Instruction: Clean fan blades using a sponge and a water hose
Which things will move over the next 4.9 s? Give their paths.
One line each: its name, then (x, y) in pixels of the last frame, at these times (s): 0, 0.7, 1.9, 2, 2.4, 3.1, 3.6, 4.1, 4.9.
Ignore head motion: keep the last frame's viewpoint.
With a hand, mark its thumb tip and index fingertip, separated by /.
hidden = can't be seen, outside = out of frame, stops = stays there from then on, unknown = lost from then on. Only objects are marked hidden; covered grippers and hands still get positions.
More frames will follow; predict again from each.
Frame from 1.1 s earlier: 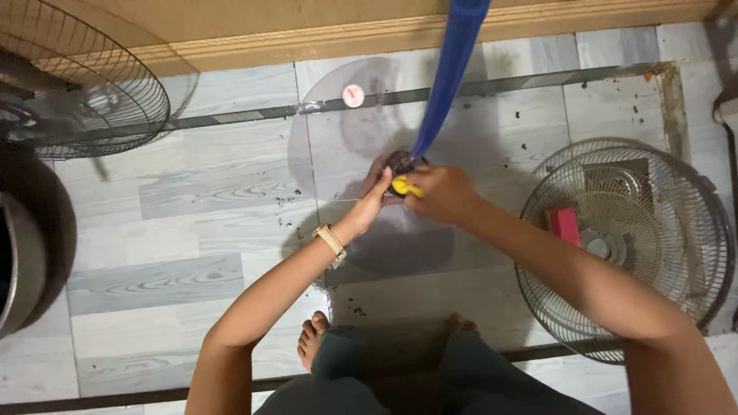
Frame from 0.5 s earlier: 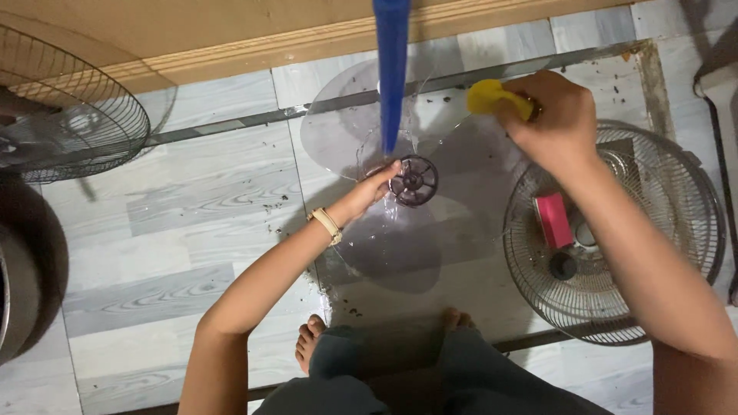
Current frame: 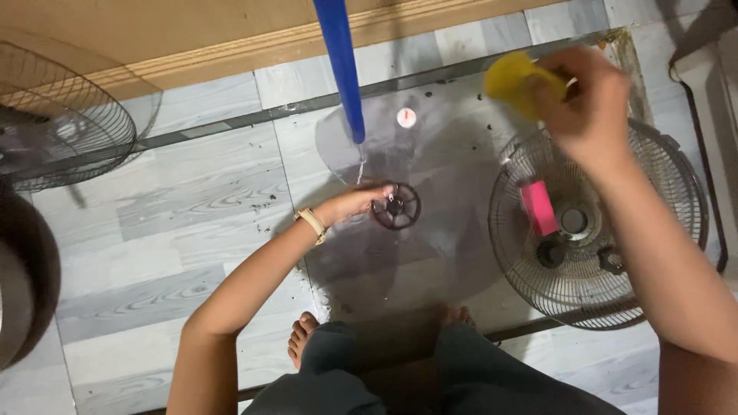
translucent three-blade fan propeller: (395, 205) (327, 251) (299, 235) (298, 238) (308, 246) (319, 235) (290, 186) (266, 191) (265, 146)
yellow sponge: (521, 84) (344, 143) (429, 150) (417, 135) (372, 168) (373, 144) (408, 121) (395, 154) (383, 187)
left hand: (384, 192)/(391, 187) (324, 252)/(337, 241) (297, 241)/(314, 217) (297, 241)/(316, 218) (310, 247)/(324, 226) (314, 238)/(330, 218) (283, 190)/(287, 172) (264, 193)/(260, 180) (262, 148)/(255, 149)
right hand: (540, 82)/(539, 68) (359, 135)/(349, 131) (417, 148)/(419, 144) (412, 137)/(413, 133) (357, 169)/(353, 154) (368, 148)/(359, 125) (411, 126)/(405, 112) (391, 152)/(387, 136) (379, 181)/(388, 172)

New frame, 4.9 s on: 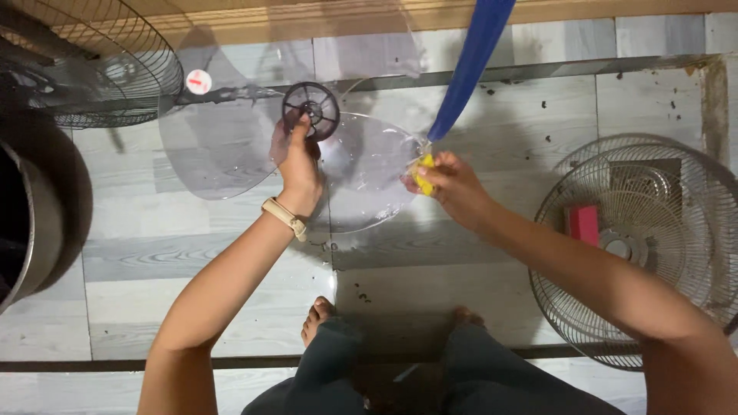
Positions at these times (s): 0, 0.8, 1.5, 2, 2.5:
translucent three-blade fan propeller: (310, 112) (345, 117) (417, 136) (423, 180) (255, 201)
yellow sponge: (424, 175) (476, 166) (508, 244) hidden hidden
left hand: (308, 114)/(299, 114) (345, 149)/(342, 140) (396, 143)/(393, 147) (439, 169)/(416, 142) (262, 210)/(249, 186)
right hand: (422, 169)/(431, 160) (456, 164)/(459, 151) (500, 258)/(496, 240) unknown

